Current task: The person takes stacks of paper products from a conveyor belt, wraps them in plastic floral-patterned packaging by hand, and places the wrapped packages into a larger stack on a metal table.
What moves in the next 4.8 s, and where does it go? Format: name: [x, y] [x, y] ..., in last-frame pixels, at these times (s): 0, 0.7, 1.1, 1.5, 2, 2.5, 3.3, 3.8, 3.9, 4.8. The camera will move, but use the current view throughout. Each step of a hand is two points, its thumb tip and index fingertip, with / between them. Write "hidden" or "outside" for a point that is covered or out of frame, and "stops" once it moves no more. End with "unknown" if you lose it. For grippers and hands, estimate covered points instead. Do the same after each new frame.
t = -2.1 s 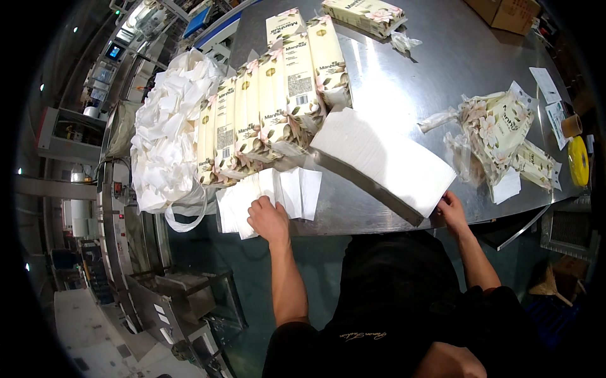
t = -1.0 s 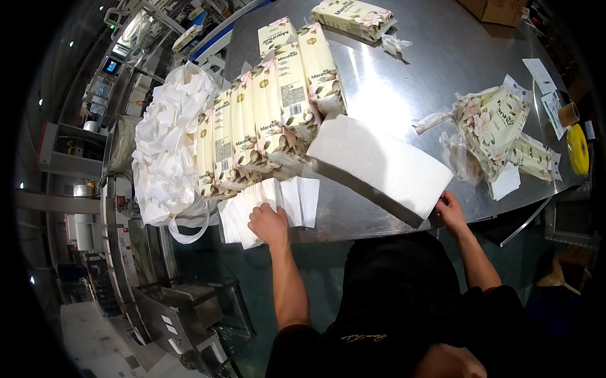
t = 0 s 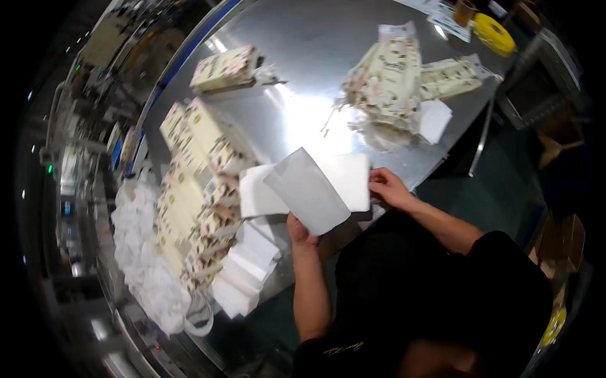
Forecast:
small bunch of white tissues: [307, 192] [342, 182] [341, 183] [363, 183] [379, 176] [384, 173] [372, 178] [373, 186] [373, 186] hidden
left hand: [293, 202]/[307, 189] [314, 193]/[326, 177] [326, 201]/[321, 178] [359, 197]/[351, 177] [370, 218]/[362, 190] [363, 215]/[375, 192] [363, 215]/[366, 190] [366, 212]/[367, 178] [364, 211]/[367, 178] [339, 209]/[324, 179]
right hand: [368, 184]/[368, 177] [378, 174]/[362, 165] [371, 183]/[370, 159] [379, 175]/[361, 176] [386, 170]/[368, 169] [391, 165]/[371, 168] [374, 191]/[377, 168] [367, 172]/[367, 154] [368, 173]/[368, 155] [371, 188]/[371, 184]

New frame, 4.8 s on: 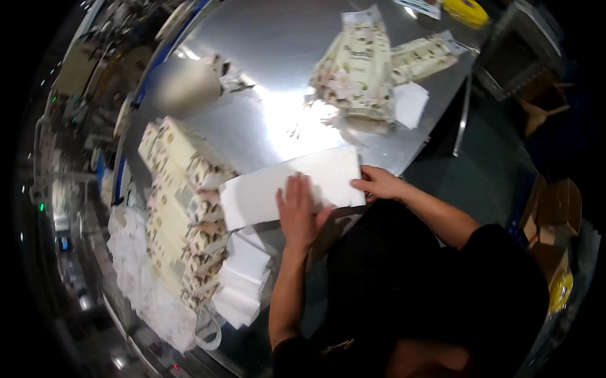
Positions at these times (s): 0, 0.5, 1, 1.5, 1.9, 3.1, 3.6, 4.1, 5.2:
long white tissue stack: [292, 187] [284, 195] [331, 196] [351, 193] outside outside outside [136, 372] [134, 358]
left hand: [323, 208]/[302, 181] [240, 194]/[240, 197] [285, 229]/[264, 213] [311, 254]/[299, 243] [318, 335]/[280, 340] outside outside [153, 373]/[153, 374] [147, 354]/[144, 352]
right hand: [353, 182]/[353, 177] [343, 170]/[349, 159] [379, 192]/[389, 151] [392, 195]/[389, 163] [350, 267]/[329, 227] [207, 373]/[193, 361] [176, 367]/[165, 355] [145, 355]/[138, 344] [145, 349]/[143, 344]

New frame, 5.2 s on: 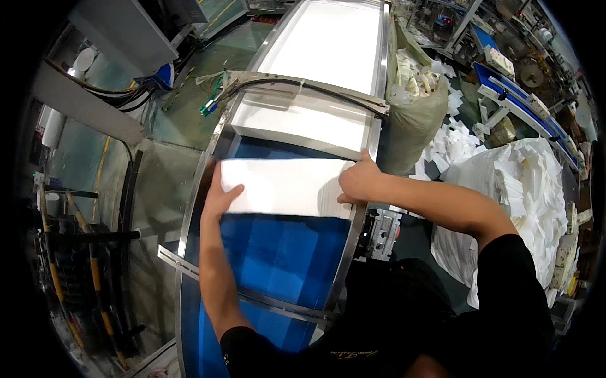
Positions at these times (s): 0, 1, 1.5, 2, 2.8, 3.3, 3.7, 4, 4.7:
floral tissue package: [573, 252] [573, 252] [573, 252] [573, 252] [573, 252] [569, 251] [568, 275] [565, 288] [561, 284]
left hand: [241, 188]/[224, 164] [329, 139]/[323, 120] [526, 259]/[530, 255] [542, 297]/[544, 296] [565, 278]/[567, 275] [566, 258]/[567, 256] [563, 285]/[563, 284] [557, 301]/[561, 297] [558, 292]/[565, 281]
right hand: [340, 206]/[355, 191] [427, 317]/[426, 317] [455, 325]/[451, 324] [444, 347]/[440, 348] [482, 355]/[480, 354] [508, 335]/[505, 335] [547, 310]/[547, 307] [558, 303]/[560, 300] [555, 301]/[556, 300]

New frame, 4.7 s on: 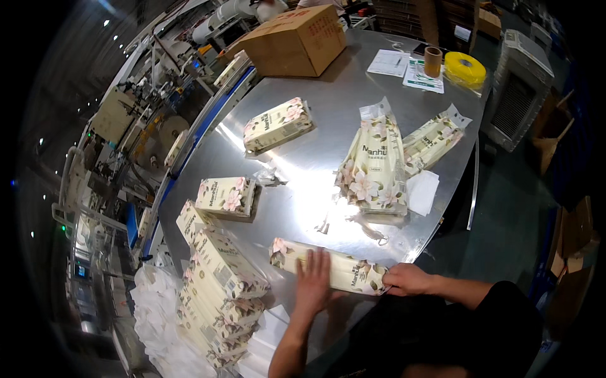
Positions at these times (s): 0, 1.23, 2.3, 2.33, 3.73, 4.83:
floral tissue package: [329, 268] [306, 263] [306, 263] [306, 263] [306, 263] hidden
floral tissue package wrapper: [278, 126] [278, 127] [300, 180] [301, 180] [311, 213] [316, 287]
left hand: [343, 293]/[323, 254] [335, 268]/[320, 250] [321, 251]/[310, 241] [320, 251]/[310, 241] [272, 227]/[266, 203] [277, 299]/[281, 312]
right hand: [387, 292]/[389, 284] [316, 124]/[319, 120] [340, 174]/[341, 182] [338, 175]/[339, 180] [349, 206]/[333, 169] [308, 259]/[297, 261]

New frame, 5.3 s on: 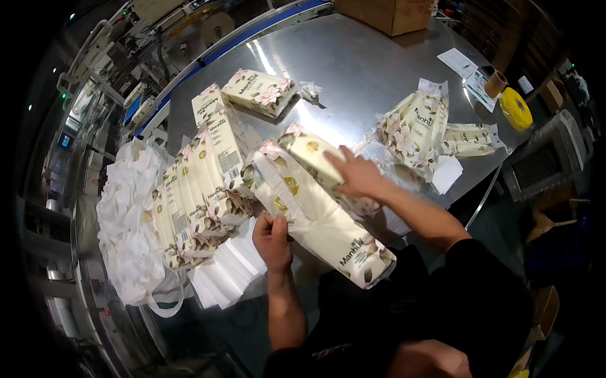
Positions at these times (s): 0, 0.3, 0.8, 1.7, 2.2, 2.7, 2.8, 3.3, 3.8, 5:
floral tissue package: [327, 168] [380, 132] stops
floral tissue package wrapper: [317, 215] [338, 195] [344, 193] [341, 204] [331, 196] [333, 201] [337, 201] [332, 192] [328, 190] [321, 205]
long white tissue stack: hidden hidden hidden [334, 200] [332, 199] [335, 211] [337, 212] [341, 205] [340, 203] [342, 194]
left hand: [279, 216]/[278, 230] [312, 191]/[309, 202] [335, 205]/[332, 183] [313, 235]/[304, 230] [336, 255]/[331, 240] [335, 275]/[337, 270] [326, 277]/[329, 272] [321, 244]/[321, 234] [297, 174]/[292, 163] [340, 265]/[344, 262]
right hand: [341, 188]/[329, 151] [378, 157]/[369, 133] [347, 211]/[341, 188] [380, 215]/[388, 210] [377, 253]/[376, 239] [381, 261]/[392, 252] [387, 261]/[397, 253] [379, 229]/[377, 224] [339, 160]/[334, 145] [325, 133]/[320, 130]

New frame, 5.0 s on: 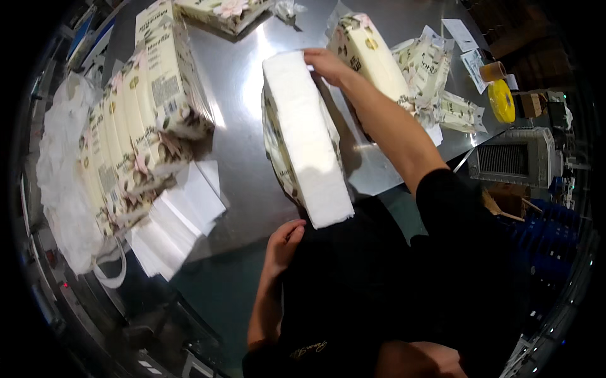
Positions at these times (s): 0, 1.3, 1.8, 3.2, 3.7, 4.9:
floral tissue package wrapper: [279, 146] [288, 113] [341, 86] [310, 144] [342, 54] [311, 65]
long white tissue stack: [307, 137] [339, 132] [348, 141] [287, 172] [298, 159] [313, 156]
left hand: [298, 224]/[301, 220] [284, 198]/[300, 189] [210, 119]/[238, 116] [274, 87]/[263, 96] [265, 86]/[259, 92] [256, 156]/[245, 122]
right hand: [300, 61]/[294, 56] [345, 42]/[339, 43] [439, 142]/[433, 105] [350, 204]/[342, 184] [411, 156]/[420, 136] [353, 198]/[374, 175]

